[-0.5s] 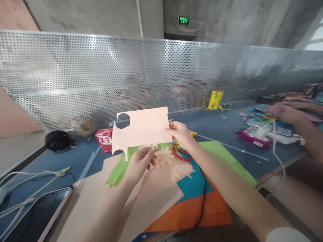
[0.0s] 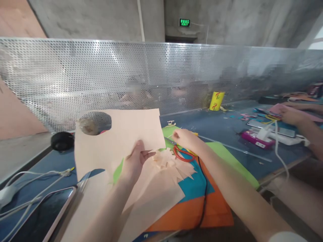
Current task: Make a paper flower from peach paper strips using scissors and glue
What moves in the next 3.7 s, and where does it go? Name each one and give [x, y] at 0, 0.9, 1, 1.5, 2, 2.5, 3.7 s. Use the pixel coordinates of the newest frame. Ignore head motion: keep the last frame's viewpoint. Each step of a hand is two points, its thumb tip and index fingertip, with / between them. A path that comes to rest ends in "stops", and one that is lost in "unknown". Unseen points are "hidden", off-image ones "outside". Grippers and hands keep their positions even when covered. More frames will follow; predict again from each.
peach paper sheet with round cutouts: [120, 140] [103, 141] [102, 142] [89, 146] [82, 149] [82, 149] [81, 152]
scissors with red and yellow handles: [179, 151] [169, 137] [168, 132] [162, 141] [157, 150] [158, 150] [160, 149]
left hand: [144, 140]/[146, 142] [134, 139]/[131, 145] [133, 139]/[131, 145] [123, 138]/[123, 145] [119, 136]/[118, 141] [119, 137]/[121, 143] [123, 137]/[128, 145]
right hand: [172, 140]/[172, 140] [166, 140]/[172, 139] [166, 136]/[171, 134] [158, 148]/[163, 142] [153, 158]/[159, 153] [154, 159]/[159, 153] [155, 154]/[161, 152]

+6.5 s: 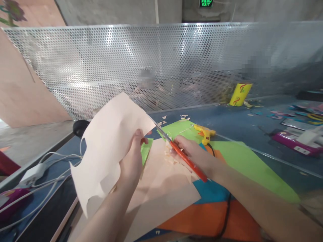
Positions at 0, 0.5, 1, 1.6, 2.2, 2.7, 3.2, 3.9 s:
peach paper sheet with round cutouts: [110, 140] [113, 135] [86, 129] [88, 129] [89, 132] [95, 131] [98, 132] [101, 135]
left hand: [139, 130]/[144, 134] [130, 128]/[132, 125] [127, 124]/[133, 124] [134, 126]/[136, 128] [135, 131]/[138, 129] [138, 131]/[140, 130] [142, 129]/[145, 131] [146, 130]/[146, 130]
right hand: [169, 154]/[177, 153] [169, 152]/[177, 152] [167, 153]/[174, 151] [168, 153]/[177, 154] [169, 151]/[178, 152] [169, 151]/[177, 151] [170, 150]/[178, 150] [170, 146]/[178, 148]

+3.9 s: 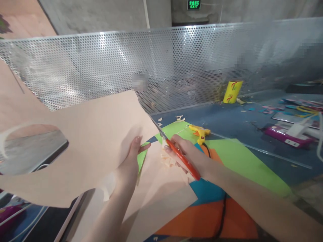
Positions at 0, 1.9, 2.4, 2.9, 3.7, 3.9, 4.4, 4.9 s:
peach paper sheet with round cutouts: [92, 145] hidden hidden hidden [96, 154] stops

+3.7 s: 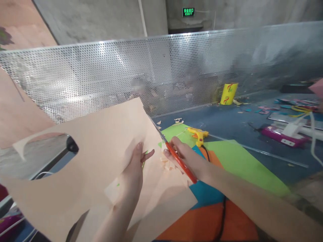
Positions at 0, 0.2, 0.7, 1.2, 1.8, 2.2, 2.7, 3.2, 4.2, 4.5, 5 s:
peach paper sheet with round cutouts: [97, 160] [96, 159] [99, 159] [99, 159] [99, 161] [103, 160] [103, 160] [106, 157] [110, 154] [112, 154] [114, 152]
left hand: [141, 143]/[143, 144] [140, 143]/[142, 144] [141, 143]/[141, 143] [141, 143]/[142, 144] [143, 143]/[144, 143] [145, 143]/[145, 144] [145, 144]/[145, 144] [147, 144]/[147, 145] [149, 147]/[149, 145] [150, 148]/[149, 147] [149, 150]/[146, 146]
right hand: [163, 154]/[172, 152] [163, 155]/[173, 153] [162, 155]/[173, 152] [162, 153]/[175, 153] [163, 153]/[175, 154] [163, 152]/[175, 152] [164, 150]/[176, 151] [163, 151]/[176, 150] [164, 147]/[175, 148] [165, 148]/[174, 148] [168, 138]/[172, 150]

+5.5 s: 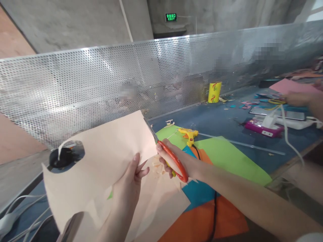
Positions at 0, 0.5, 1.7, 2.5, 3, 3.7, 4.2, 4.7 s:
peach paper sheet with round cutouts: [100, 164] [100, 164] [94, 169] [71, 166] [97, 166] [109, 164] [107, 165] [108, 168]
scissors with red and yellow handles: [163, 147] [163, 147] [164, 147] [163, 141] [161, 147] [163, 146] stops
left hand: [139, 158]/[136, 154] [140, 156]/[136, 154] [140, 155]/[139, 153] [120, 151]/[118, 151] [132, 155]/[130, 151] [143, 158]/[142, 155] [144, 158]/[144, 156] [147, 158]/[146, 155]
right hand: [150, 148]/[161, 152] [152, 147]/[161, 152] [155, 149]/[163, 151] [154, 142]/[163, 145] [157, 146]/[163, 152] [152, 145]/[161, 151] [155, 151]/[161, 153] [157, 148]/[163, 152]

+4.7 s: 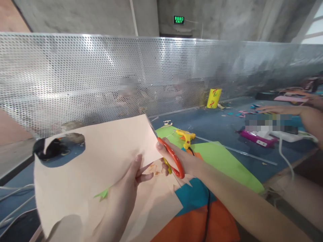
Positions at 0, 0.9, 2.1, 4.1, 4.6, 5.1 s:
peach paper sheet with round cutouts: [98, 163] [100, 166] [89, 158] [49, 156] [58, 153] [59, 151]
scissors with red and yellow handles: [163, 146] [163, 147] [163, 143] [135, 187] stops
left hand: [142, 156]/[141, 153] [143, 155]/[144, 155] [121, 152]/[127, 153] [102, 146]/[104, 149] [102, 146]/[104, 149] [102, 146]/[106, 151]
right hand: [154, 147]/[159, 152] [152, 146]/[158, 150] [156, 142]/[161, 148] [174, 153]/[163, 144] unknown

